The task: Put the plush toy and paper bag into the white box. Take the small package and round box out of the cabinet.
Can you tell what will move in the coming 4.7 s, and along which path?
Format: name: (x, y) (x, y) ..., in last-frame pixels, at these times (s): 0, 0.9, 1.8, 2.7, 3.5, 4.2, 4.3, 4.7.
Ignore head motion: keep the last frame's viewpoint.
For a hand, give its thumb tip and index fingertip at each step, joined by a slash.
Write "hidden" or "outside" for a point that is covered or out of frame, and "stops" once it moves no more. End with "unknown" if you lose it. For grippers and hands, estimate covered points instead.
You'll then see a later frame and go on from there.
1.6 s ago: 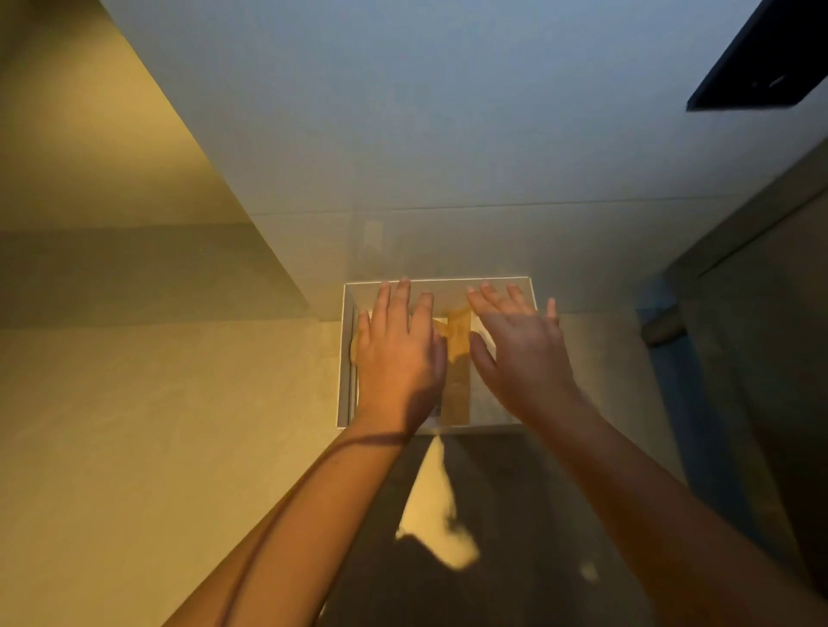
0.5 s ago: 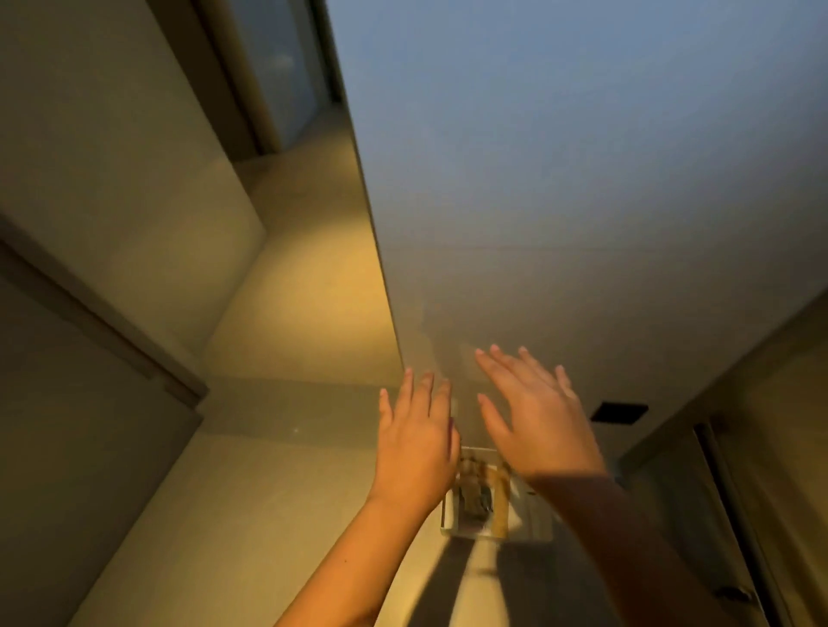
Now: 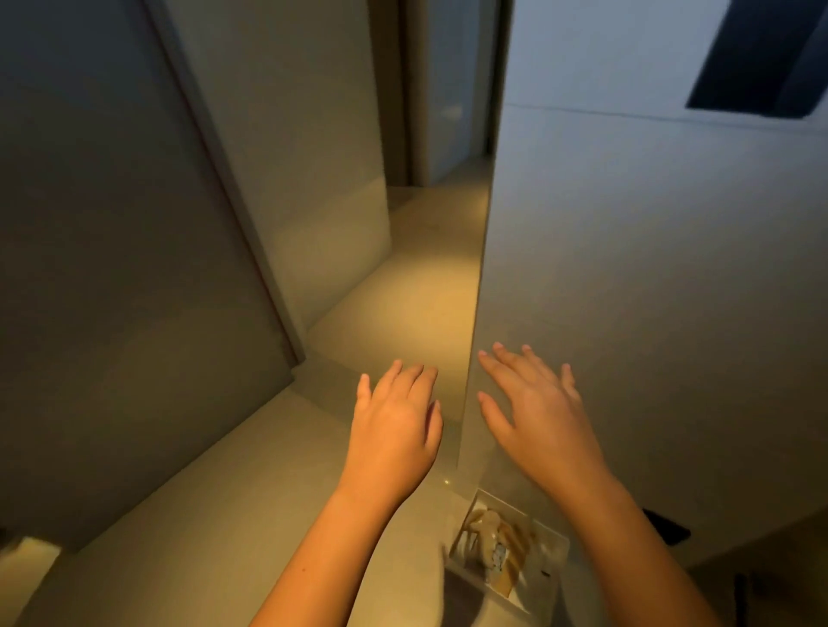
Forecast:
left hand: (437, 398)/(436, 361) outside unknown
right hand: (476, 386)/(475, 339) outside unknown

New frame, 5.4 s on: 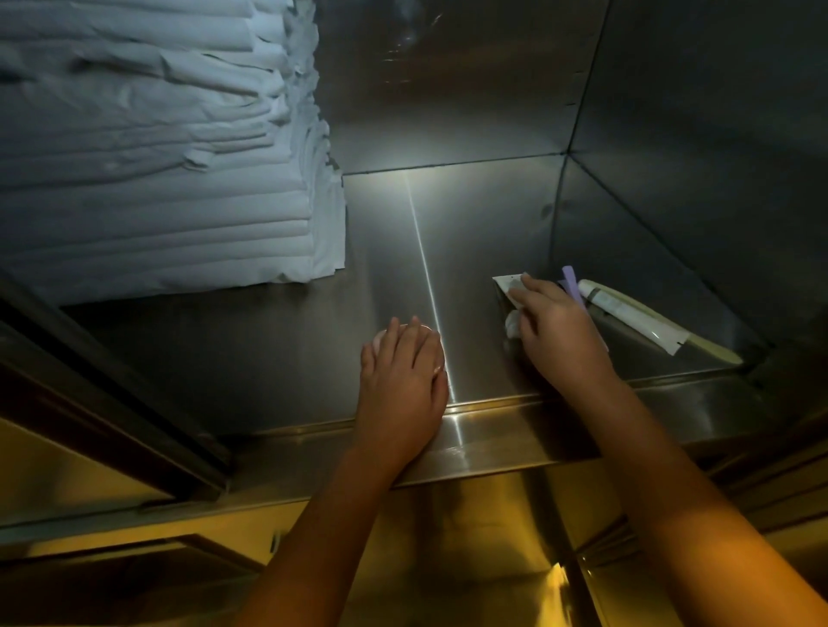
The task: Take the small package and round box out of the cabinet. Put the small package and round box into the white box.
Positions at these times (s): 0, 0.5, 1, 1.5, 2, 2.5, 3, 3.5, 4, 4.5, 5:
small pink round box: (406, 345) (406, 345) (410, 358) (411, 379) (379, 448) outside hidden hidden hidden hidden hidden
small white printed tube package: (516, 290) (522, 276) (466, 344) (455, 353) (419, 391) outside hidden hidden hidden hidden hidden
left hand: (440, 363)/(434, 319) (441, 363)/(434, 318) (446, 378)/(438, 331) (433, 413)/(431, 358) (396, 487)/(394, 435) outside unknown
right hand: (518, 325)/(516, 282) (515, 315)/(503, 274) (468, 404)/(461, 361) (460, 402)/(439, 350) (447, 456)/(419, 418) outside unknown

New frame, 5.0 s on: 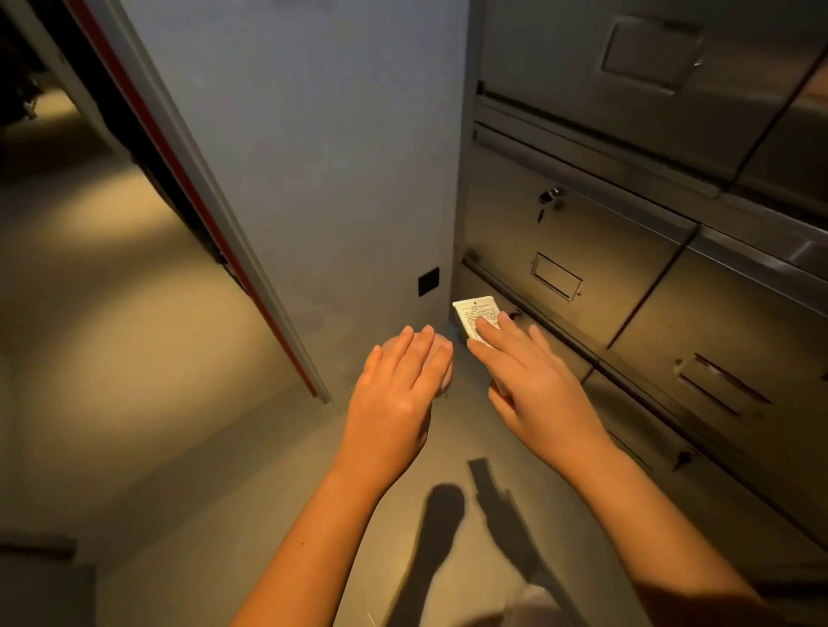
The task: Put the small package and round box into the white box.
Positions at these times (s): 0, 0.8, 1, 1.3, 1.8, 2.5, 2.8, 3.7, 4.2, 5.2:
small pink round box: (424, 359) (397, 266) (388, 303) (388, 352) (387, 382) hidden hidden hidden hidden (370, 360)
small white printed tube package: (483, 326) (412, 261) (405, 292) (397, 339) (399, 375) (395, 392) (395, 391) hidden hidden (362, 298)
left hand: (414, 397)/(437, 345) (396, 290)/(399, 261) (390, 321)/(389, 298) (386, 370)/(389, 348) (388, 390)/(389, 372) (391, 402)/(381, 386) (394, 399)/(380, 386) (400, 380)/(391, 368) (393, 354)/(382, 342) (288, 248)/(270, 229)
right hand: (495, 394)/(476, 343) (429, 286)/(414, 264) (419, 316)/(408, 297) (412, 360)/(400, 345) (409, 385)/(396, 375) (399, 398)/(388, 387) (398, 401)/(391, 388) (409, 385)/(406, 374) (404, 356)/(398, 344) (332, 223)/(323, 200)

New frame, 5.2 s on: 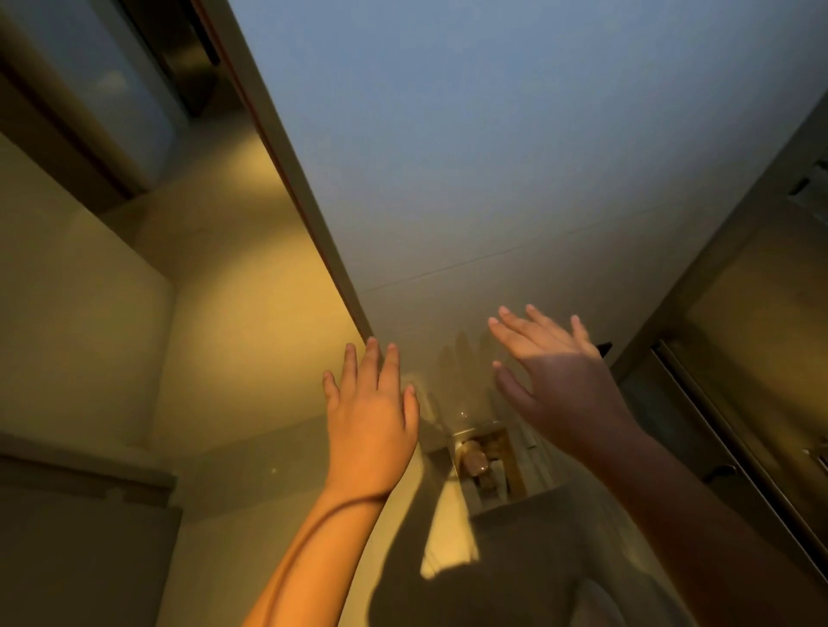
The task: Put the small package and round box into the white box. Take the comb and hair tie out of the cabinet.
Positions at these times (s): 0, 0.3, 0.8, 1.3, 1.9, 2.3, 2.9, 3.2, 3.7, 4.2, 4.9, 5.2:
left hand: (409, 375)/(391, 329) (443, 368)/(413, 326) (344, 470)/(272, 444) unknown
right hand: (494, 359)/(489, 308) (476, 321)/(455, 264) (341, 431)/(276, 384) unknown

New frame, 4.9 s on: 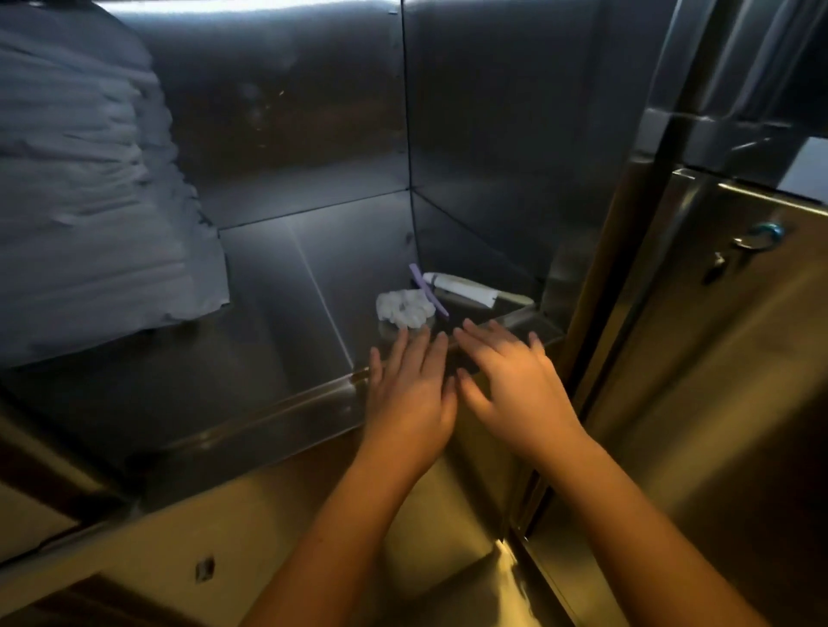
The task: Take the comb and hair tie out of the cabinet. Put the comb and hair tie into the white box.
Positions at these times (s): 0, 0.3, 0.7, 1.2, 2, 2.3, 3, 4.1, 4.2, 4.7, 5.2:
white scrunchie hair tie: (405, 308) (405, 308) (408, 309) (398, 320) (392, 333) (388, 340) (375, 342) (283, 455) (240, 512) outside hidden
purple clip-style comb: (428, 290) (428, 290) (428, 290) (419, 298) (413, 305) (405, 319) (395, 320) (281, 411) (235, 457) outside hidden
left hand: (455, 365)/(445, 317) (432, 330)/(424, 293) (434, 315)/(418, 277) (412, 329)/(399, 296) (414, 340)/(401, 293) (408, 351)/(401, 310) (363, 380)/(378, 329) (296, 488)/(280, 432) (265, 549)/(239, 482) unknown
right hand: (451, 366)/(447, 318) (441, 334)/(436, 298) (430, 316)/(425, 286) (427, 328)/(421, 299) (409, 346)/(406, 293) (418, 351)/(402, 311) (421, 352)/(395, 309) (357, 408)/(287, 399) (333, 434)/(250, 444) outside unknown

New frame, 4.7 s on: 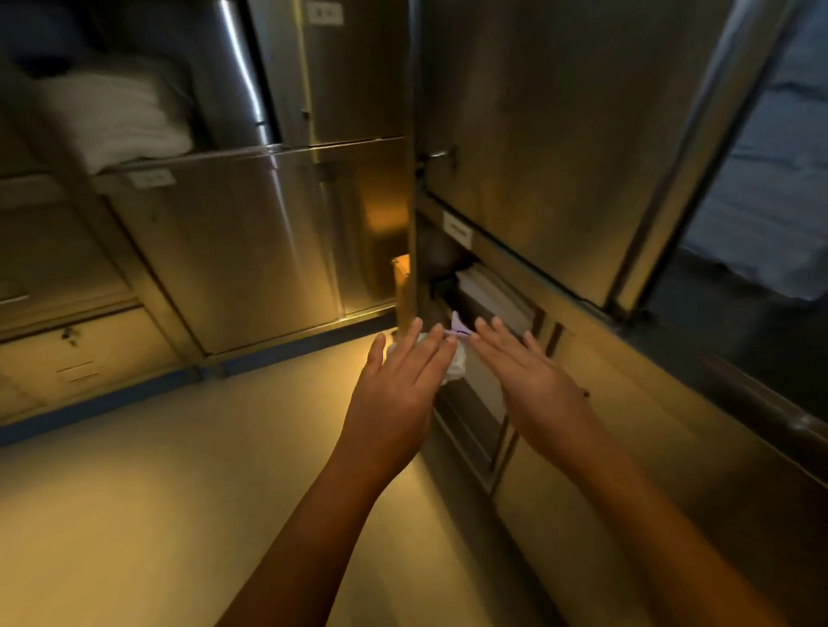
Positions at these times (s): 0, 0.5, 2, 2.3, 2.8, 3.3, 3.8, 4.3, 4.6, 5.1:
white scrunchie hair tie: (431, 358) (133, 381) outside outside outside outside outside outside outside outside
purple clip-style comb: (462, 331) (147, 349) outside outside outside outside outside outside outside hidden
left hand: (422, 396)/(442, 341) (126, 425)/(132, 370) outside outside outside outside outside outside outside outside
right hand: (514, 385)/(474, 330) (211, 382)/(152, 337) outside outside outside outside outside outside outside outside

